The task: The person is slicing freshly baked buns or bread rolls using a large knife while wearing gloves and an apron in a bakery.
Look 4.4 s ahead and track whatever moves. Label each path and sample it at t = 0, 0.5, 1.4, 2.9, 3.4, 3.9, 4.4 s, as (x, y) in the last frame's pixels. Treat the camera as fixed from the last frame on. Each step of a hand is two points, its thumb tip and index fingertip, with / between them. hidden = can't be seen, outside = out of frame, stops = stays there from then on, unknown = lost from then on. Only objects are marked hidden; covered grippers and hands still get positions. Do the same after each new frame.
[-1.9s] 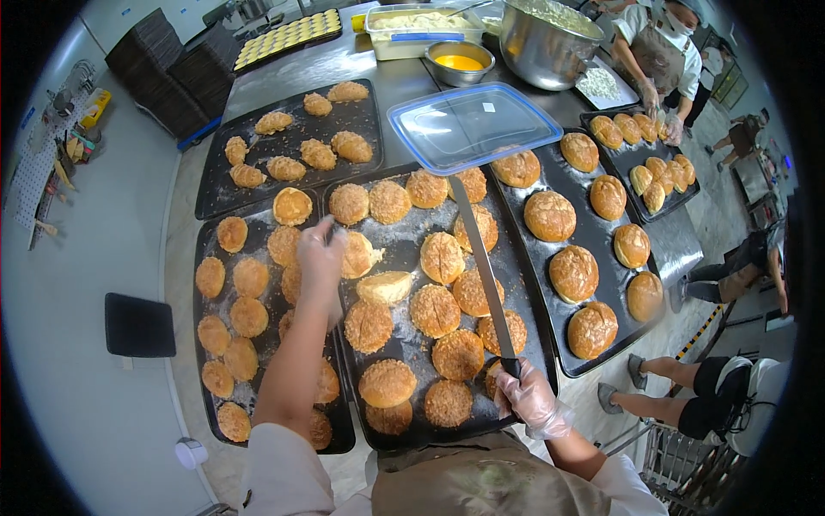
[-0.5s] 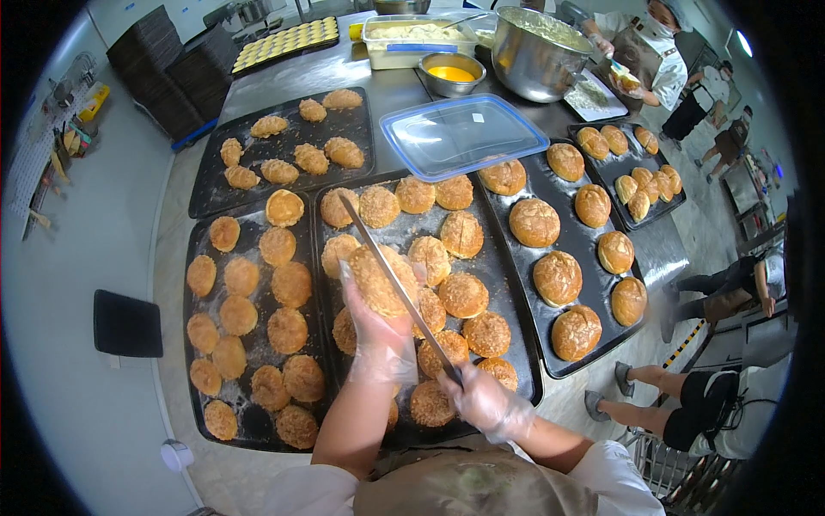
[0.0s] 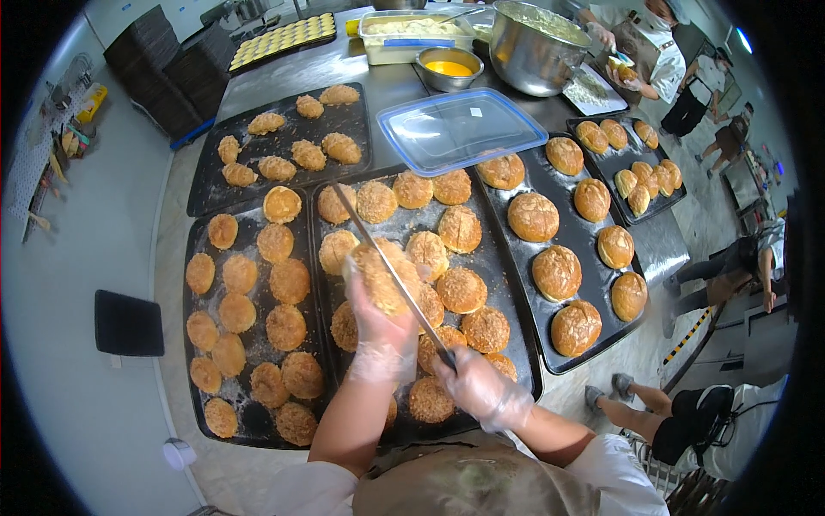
long serrated knife with black handle: (397, 281) (406, 299) (482, 267) (418, 271) (413, 266) (409, 256) (455, 295)
golden crumb-topped bun: (336, 203) (336, 203) (336, 203) (393, 248) (406, 265) (421, 284) (326, 212)
left hand: (352, 264)/(385, 246) (351, 259)/(386, 241) (314, 210)/(306, 193) (359, 234)/(387, 219) (374, 246)/(398, 226) (385, 261)/(414, 242) (319, 204)/(321, 192)
right hand: (438, 365)/(447, 363) (443, 377)/(452, 373) (489, 367)/(487, 358) (453, 360)/(464, 348) (449, 356)/(457, 350) (439, 347)/(449, 344) (476, 395)/(471, 393)

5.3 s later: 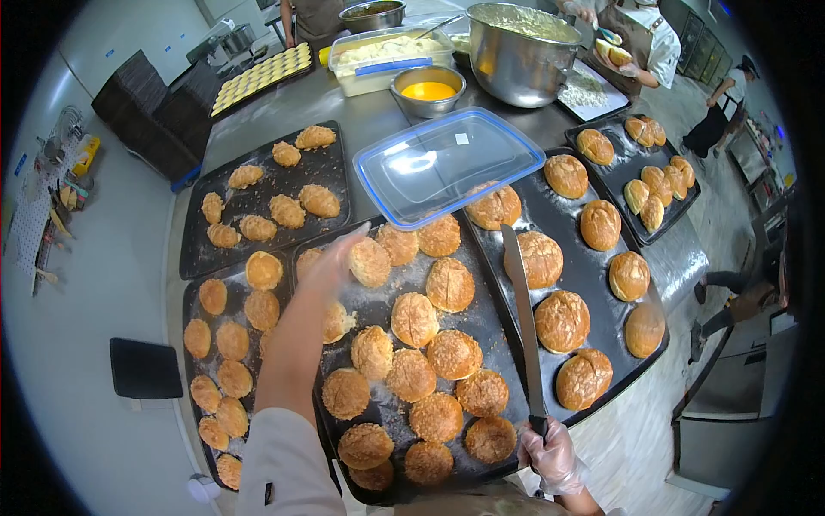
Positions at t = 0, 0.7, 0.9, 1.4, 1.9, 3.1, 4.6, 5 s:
long serrated knife with black handle: (526, 329) (407, 336) (412, 337) (434, 359) (434, 369) (562, 327) (445, 348) (435, 363)
golden crumb-topped bun: (369, 262) (366, 351) (381, 362) (406, 360) (416, 357) (371, 297) stops
golden crumb-topped bun: (397, 244) (397, 244) (397, 244) (397, 244) (397, 244) (409, 240) (440, 369) (424, 360)
left hand: (365, 235)/(372, 242) (330, 310)/(375, 278) (345, 321)/(388, 291) (373, 317)/(414, 298) (372, 319)/(417, 298) (396, 210)/(407, 213) (403, 333)/(432, 318) (391, 333)/(422, 316)
right hand: (521, 434)/(520, 434) (459, 429)/(463, 421) (466, 429)/(472, 419) (471, 446)/(479, 438) (463, 445)/(476, 441) (549, 418)/(546, 419) (475, 438)/(487, 428) (473, 443)/(488, 440)

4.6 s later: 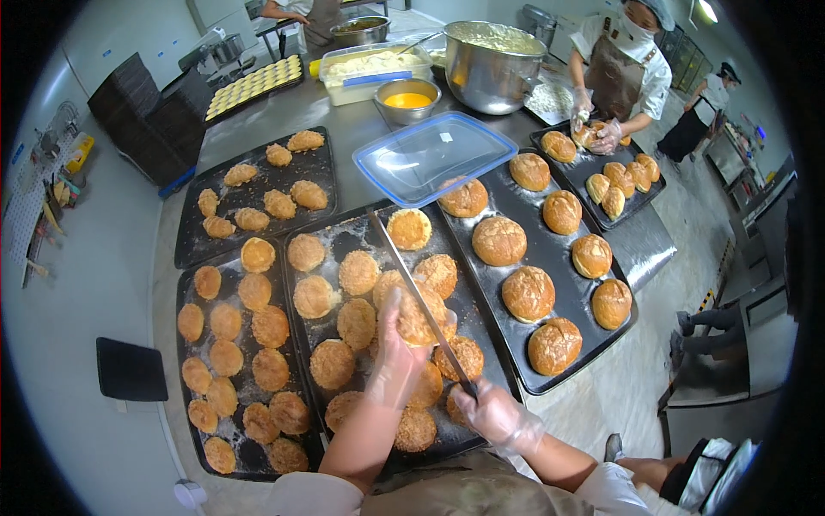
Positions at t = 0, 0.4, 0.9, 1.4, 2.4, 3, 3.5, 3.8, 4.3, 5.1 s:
long serrated knife with black handle: (425, 310) (417, 324) (401, 298) (488, 304) (444, 293) (435, 310) (430, 321) (412, 290) (426, 299) (533, 283)
golden crumb-topped bun: (420, 316) (406, 309) (420, 317) (340, 234) (361, 227) stops
golden crumb-topped bun: (409, 228) (409, 228) (409, 228) (409, 228) (421, 283) (422, 301) (419, 305) (434, 310) (435, 325) (393, 239)
left hand: (388, 288)/(413, 279) (378, 287)/(405, 277) (384, 294)/(414, 280) (338, 221)/(347, 214) (384, 264)/(422, 245) (396, 281)/(428, 262) (392, 280)/(423, 261) (418, 298)/(437, 273) (396, 300)/(446, 281) (373, 241)/(365, 231)
right hand: (456, 394)/(467, 387) (455, 400)/(470, 399) (442, 380)/(453, 374) (505, 399)/(501, 398) (477, 383)/(483, 376) (473, 392)/(482, 384) (464, 403)/(474, 399) (453, 381)/(469, 383) (458, 383)/(472, 385) (533, 381)/(531, 390)

